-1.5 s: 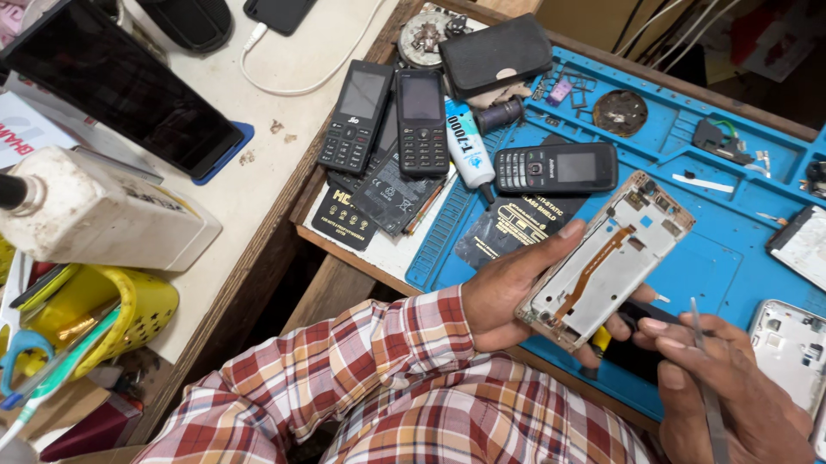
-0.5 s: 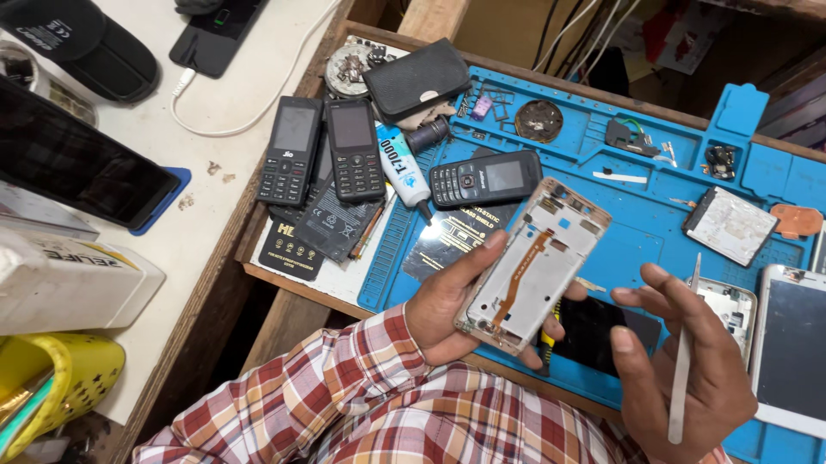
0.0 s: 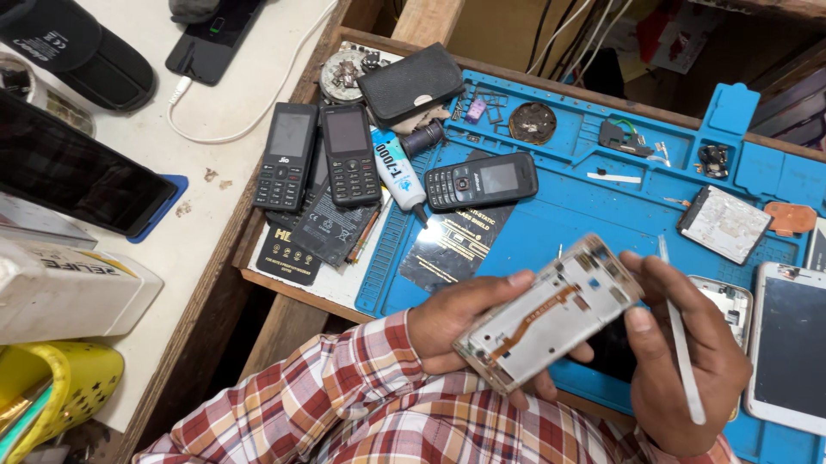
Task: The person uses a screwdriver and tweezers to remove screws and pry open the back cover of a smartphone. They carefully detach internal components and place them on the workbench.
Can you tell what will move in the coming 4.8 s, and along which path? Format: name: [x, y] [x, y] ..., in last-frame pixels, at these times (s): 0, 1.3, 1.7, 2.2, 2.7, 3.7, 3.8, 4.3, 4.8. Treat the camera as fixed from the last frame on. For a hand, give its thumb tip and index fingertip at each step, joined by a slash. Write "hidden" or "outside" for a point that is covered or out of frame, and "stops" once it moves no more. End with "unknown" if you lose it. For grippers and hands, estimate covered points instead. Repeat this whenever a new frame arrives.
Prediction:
smartphone frame with orange flex cable: [547, 314] [546, 328] [553, 333] [548, 338] [542, 329] [532, 249] [539, 247] [529, 243] [511, 230]
metal tweezers: [680, 333] hidden hidden [800, 125] [787, 128] [654, 367] [670, 361] [632, 360] [613, 364]
left hand: [519, 269]/[567, 308] [527, 296]/[577, 325] [546, 296]/[584, 326] [539, 311]/[571, 336] [524, 291]/[569, 321] [481, 231]/[551, 238] [485, 229]/[553, 236] [481, 227]/[544, 231] [467, 220]/[534, 222]
right hand: [638, 309]/[656, 267] outside [766, 137]/[763, 159] [745, 113]/[754, 153] [738, 115]/[743, 137] [645, 366]/[603, 317] [668, 340]/[616, 317] [593, 335]/[593, 313] [580, 339]/[576, 320]

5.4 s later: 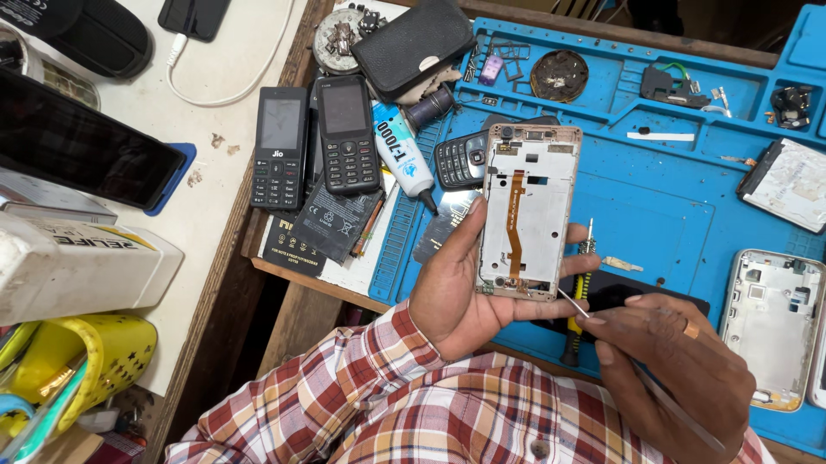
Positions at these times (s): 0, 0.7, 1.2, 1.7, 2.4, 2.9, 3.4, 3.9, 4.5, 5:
smartphone frame with orange flex cable: [528, 211] [560, 236] [569, 249] [579, 261] [587, 254] [579, 258] [564, 248] [558, 248] [539, 237] [540, 239]
metal tweezers: [641, 370] [667, 368] [711, 361] [742, 359] [718, 333] [697, 340] [640, 372] [663, 359] [627, 390] [641, 385]
left hand: [476, 197]/[558, 200] [502, 212]/[580, 226] [512, 219]/[582, 249] [517, 225]/[586, 266] [529, 233]/[598, 252] [534, 244]/[591, 266] [519, 227]/[586, 249] [503, 219]/[578, 239] [487, 213]/[569, 224] [492, 219]/[567, 224]
right hand: [599, 334]/[598, 315] [627, 320]/[633, 309] [666, 316]/[680, 294] [725, 341]/[714, 292] [703, 328]/[701, 286] [679, 324]/[670, 290] [607, 353]/[612, 338] [642, 349]/[635, 331] [585, 375]/[590, 357] [592, 357]/[598, 342]

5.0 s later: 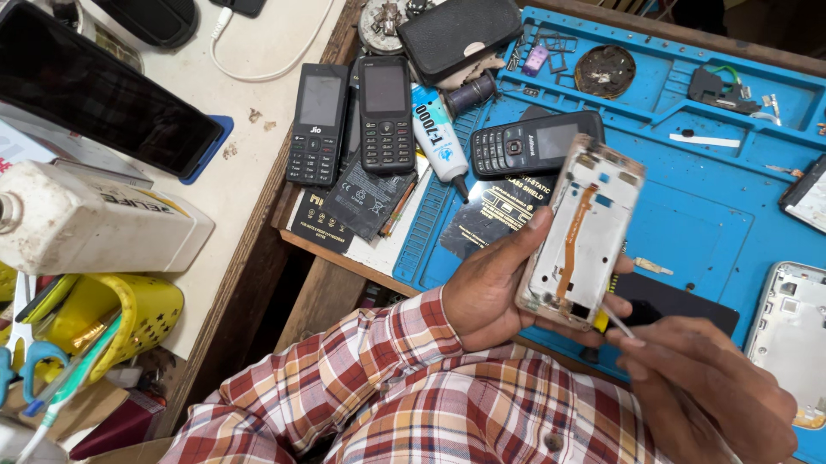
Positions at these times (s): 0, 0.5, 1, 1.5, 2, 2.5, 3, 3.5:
smartphone frame with orange flex cable: [581, 233] [592, 241] [595, 242] [588, 230] [587, 226] [588, 214] [593, 215] [640, 230]
metal tweezers: [674, 388] [651, 368] [656, 356] [688, 353] [665, 349] [672, 366] [659, 349] [731, 327]
left hand: [534, 209]/[609, 221] [573, 248]/[608, 221] [570, 242]/[613, 224] [556, 224]/[605, 205] [556, 218]/[605, 211] [543, 206]/[607, 201] [539, 204]/[614, 206] [599, 204]/[659, 232]
right hand: [623, 356]/[632, 341] [607, 332]/[623, 315] [616, 329]/[635, 316] [640, 324]/[666, 312] [617, 331]/[635, 315] [609, 353]/[635, 343] [609, 342]/[620, 321] [681, 352]/[712, 321]

